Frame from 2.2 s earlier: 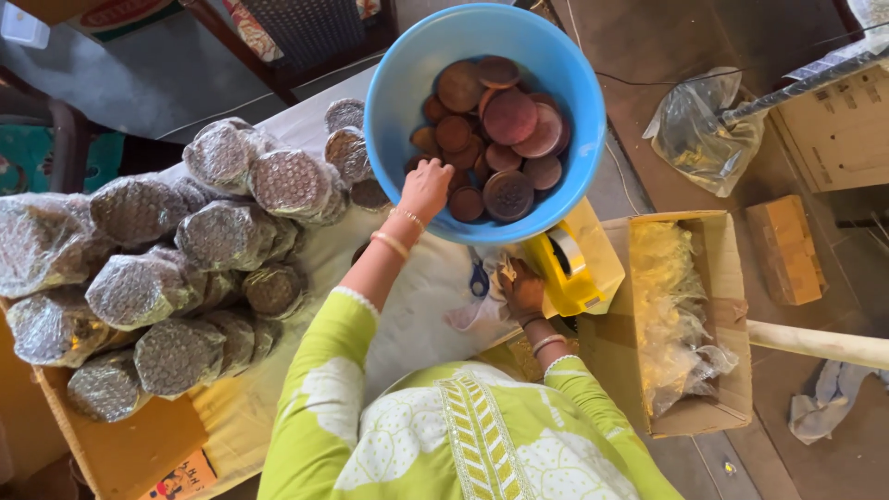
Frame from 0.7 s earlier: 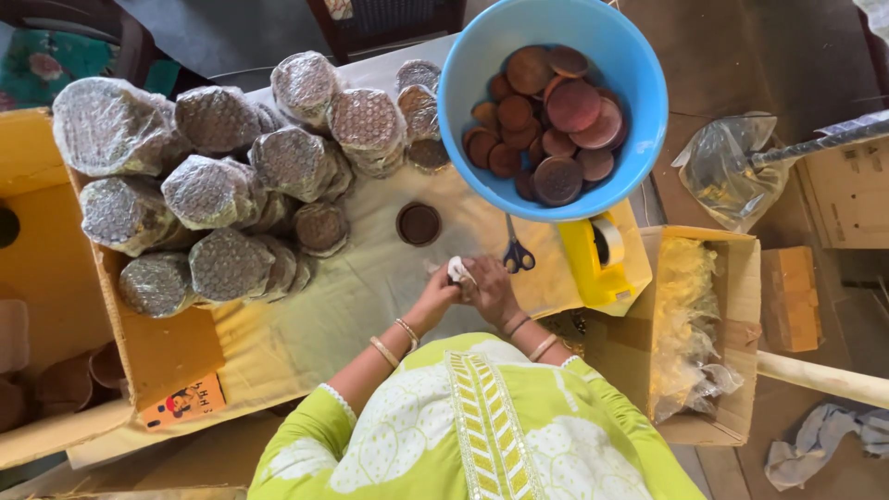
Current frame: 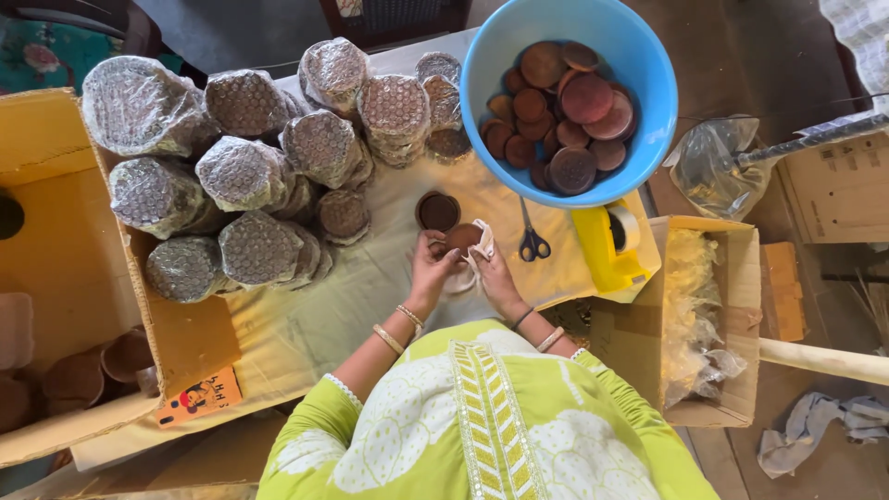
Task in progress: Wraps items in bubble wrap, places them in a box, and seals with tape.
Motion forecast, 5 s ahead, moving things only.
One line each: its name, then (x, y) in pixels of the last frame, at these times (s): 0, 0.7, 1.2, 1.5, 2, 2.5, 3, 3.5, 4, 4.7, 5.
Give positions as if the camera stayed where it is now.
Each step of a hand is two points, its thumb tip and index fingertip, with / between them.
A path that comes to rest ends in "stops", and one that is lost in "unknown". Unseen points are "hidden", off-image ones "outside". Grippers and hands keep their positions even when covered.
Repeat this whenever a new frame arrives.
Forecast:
small brown clay lid: (464, 239) (440, 213) (438, 213) (438, 214) (439, 214) (438, 214) (438, 214) (438, 214) (438, 214) (438, 214) hidden
small brown clay lid: (500, 140) (500, 140) (500, 140) (500, 140) (500, 140) (500, 140) (513, 155) (511, 153) (500, 191) (485, 241) (440, 208)
pale wiping cloth: (475, 254) (532, 264) (531, 270) (531, 272) (530, 272) (532, 270) (533, 269) (531, 268) (497, 237) (496, 271) (516, 272)
left hand: (457, 251)/(444, 236) (426, 204)/(428, 190) (429, 213)/(439, 194) (429, 229)/(439, 196) (427, 232)/(444, 196) (490, 164)/(496, 156) (496, 156)/(503, 143) (503, 146)/(507, 138) (491, 258)/(496, 244) (475, 253)/(475, 244) (425, 205)/(422, 193)
right hand: (476, 246)/(476, 230) (567, 230)/(566, 237) (554, 239)/(563, 238) (554, 240)/(561, 241) (552, 241)/(562, 239) (552, 244)/(562, 244) (552, 247)/(562, 244) (554, 243)/(562, 244) (501, 243)/(500, 226) (502, 247)/(498, 237) (548, 237)/(554, 230)

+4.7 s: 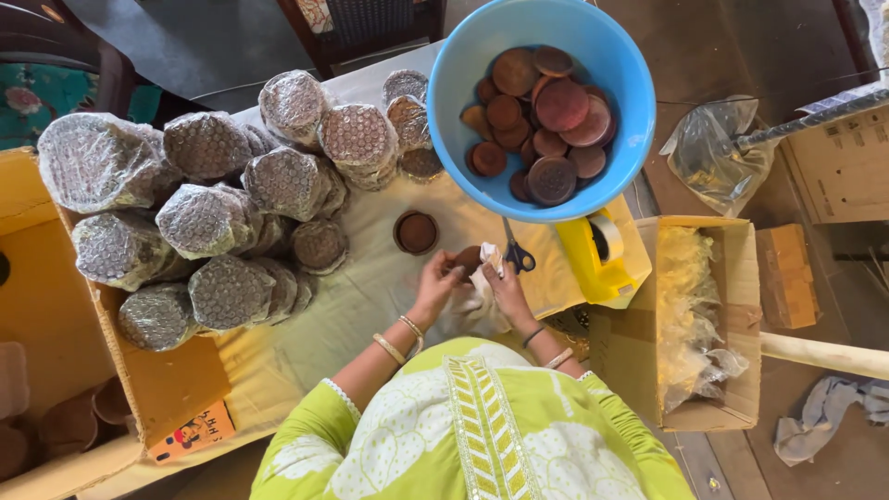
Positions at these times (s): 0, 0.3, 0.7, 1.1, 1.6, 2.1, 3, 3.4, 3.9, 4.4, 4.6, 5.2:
small brown clay lid: (468, 260) (419, 230) (418, 232) (418, 232) (418, 232) (423, 218) stops
pale wiping cloth: (482, 287) (505, 286) (502, 287) (505, 287) (526, 270) (532, 255) (531, 255) (517, 240) (526, 240) stops
left hand: (461, 270)/(460, 261) (406, 226)/(402, 214) (403, 231)/(402, 217) (417, 244)/(411, 213) (421, 253)/(422, 218) (412, 252)/(412, 220) (410, 258)/(418, 233) (436, 277)/(450, 261) (463, 268)/(478, 263) (496, 269)/(509, 267) stops
right hand: (487, 263)/(484, 252) (535, 248)/(541, 240) (539, 248)/(544, 239) (542, 247)/(548, 236) (537, 254)/(557, 240) (539, 263)/(541, 243) (537, 256)/(552, 233) (516, 226)/(533, 203) (657, 307)/(651, 303) (613, 303)/(629, 284) (631, 287)/(643, 282) (634, 262)/(629, 261)

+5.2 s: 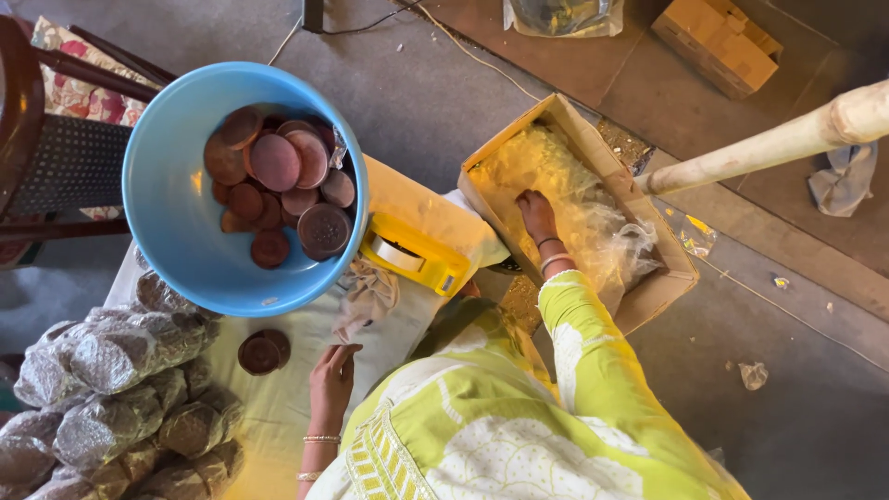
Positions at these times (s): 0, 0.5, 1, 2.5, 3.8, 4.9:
clear bubble wrap piece: hidden hidden hidden hidden (582, 269) (579, 297)
left hand: (351, 356)/(359, 346) (353, 353)/(361, 344) (356, 354)/(363, 345) (356, 375)/(365, 364) (362, 364)/(371, 356) (396, 357)/(406, 352)
right hand: (518, 198)/(517, 198) (521, 195)/(525, 199) (560, 198)/(567, 197) (461, 203)/(464, 208) (545, 256)/(557, 255) (617, 268)/(610, 266)

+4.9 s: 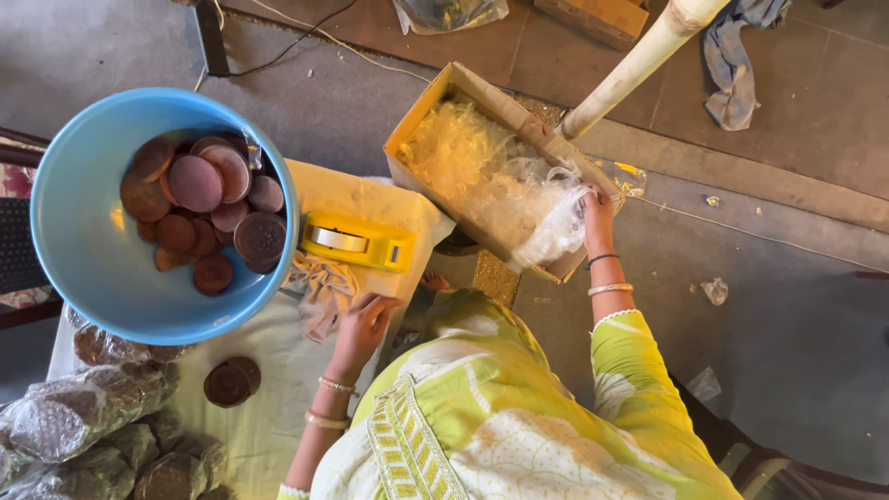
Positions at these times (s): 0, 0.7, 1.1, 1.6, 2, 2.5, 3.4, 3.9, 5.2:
clear bubble wrap piece: (556, 229) (454, 265) (471, 268) (542, 229) hidden hidden hidden hidden hidden
clear bubble wrap sheet: hidden hidden hidden hidden hidden hidden hidden (515, 190) (484, 170)
left hand: (388, 309)/(397, 302) (425, 258)/(442, 239) (461, 262)/(472, 233) (417, 286)/(425, 264) (400, 291)/(406, 274) (403, 283)/(408, 264) (378, 293)/(380, 275) (377, 295)/(380, 276) (401, 290)/(406, 271)
right hand: (583, 191)/(577, 191) (494, 260)/(486, 239) (470, 262)/(465, 228) (531, 236)/(531, 240) (527, 254)/(520, 253) (500, 180)/(512, 151) (454, 164)/(455, 141) (522, 169)/(536, 143) (504, 162)/(495, 140)

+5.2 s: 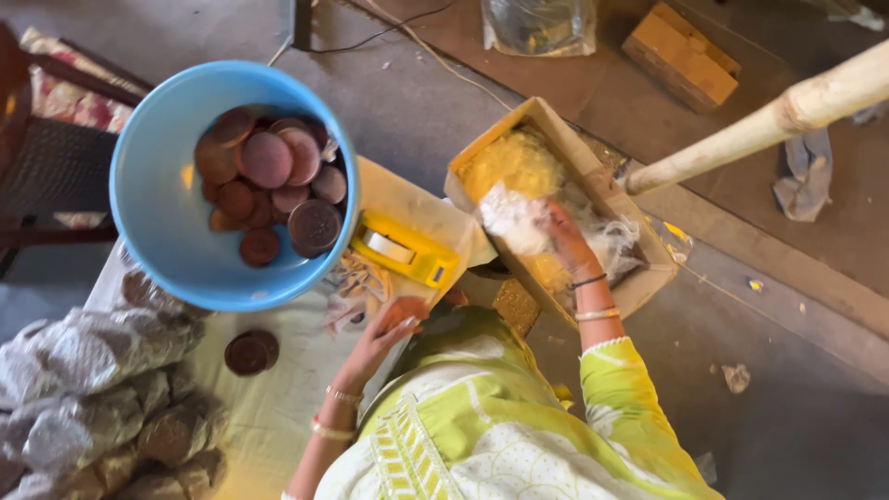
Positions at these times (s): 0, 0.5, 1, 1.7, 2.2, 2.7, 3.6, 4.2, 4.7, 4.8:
clear bubble wrap sheet: (515, 219) (385, 315) (333, 342) (228, 417) (258, 381) (285, 366) (279, 356) (314, 339) (323, 335) (297, 376)
left hand: (413, 324)/(420, 305) (390, 309)/(389, 285) (335, 325)/(332, 318) (233, 383)/(225, 372) (229, 379)/(216, 375) (241, 382)/(243, 381) (238, 374)/(243, 370) (300, 391)/(291, 374) (258, 414)/(247, 414) (245, 405)/(226, 404)
right hand: (538, 217)/(531, 193) (403, 284)/(392, 263) (328, 366)/(303, 313) (336, 260)/(331, 257) (282, 378)/(280, 356) (285, 329)/(284, 323) (280, 318)/(284, 315) (328, 267)/(331, 270) (338, 283)/(338, 283) (310, 308)/(314, 309)

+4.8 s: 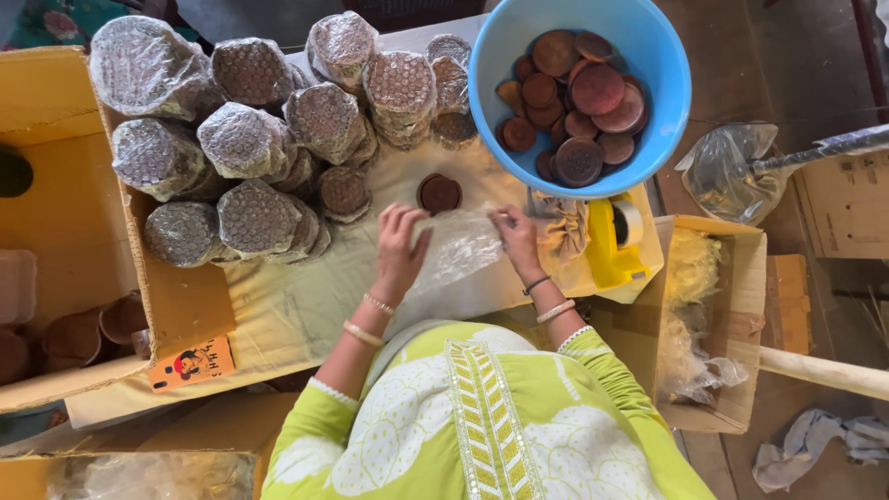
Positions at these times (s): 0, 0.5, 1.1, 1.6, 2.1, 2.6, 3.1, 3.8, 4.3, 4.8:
clear bubble wrap sheet: (458, 247) (448, 248) (460, 246) (485, 252) (459, 212) (489, 246) (533, 229) (530, 223) (477, 199) (486, 199)
left hand: (431, 230)/(424, 215) (453, 191)/(447, 186) (450, 183)/(443, 179) (479, 178)/(470, 175) (537, 209)/(540, 196) (558, 243)/(554, 228) (556, 197)/(560, 194) (530, 173)/(527, 173) (494, 170)/(493, 173) (499, 169)/(499, 170)
right hand: (496, 212)/(494, 215) (468, 256)/(467, 260) (507, 277)/(505, 286) (550, 279)/(540, 291) (580, 247)/(577, 253) (563, 231)/(560, 232) (606, 232)/(607, 220) (569, 226)/(563, 206) (668, 289)/(671, 288) (643, 301)/(634, 287)

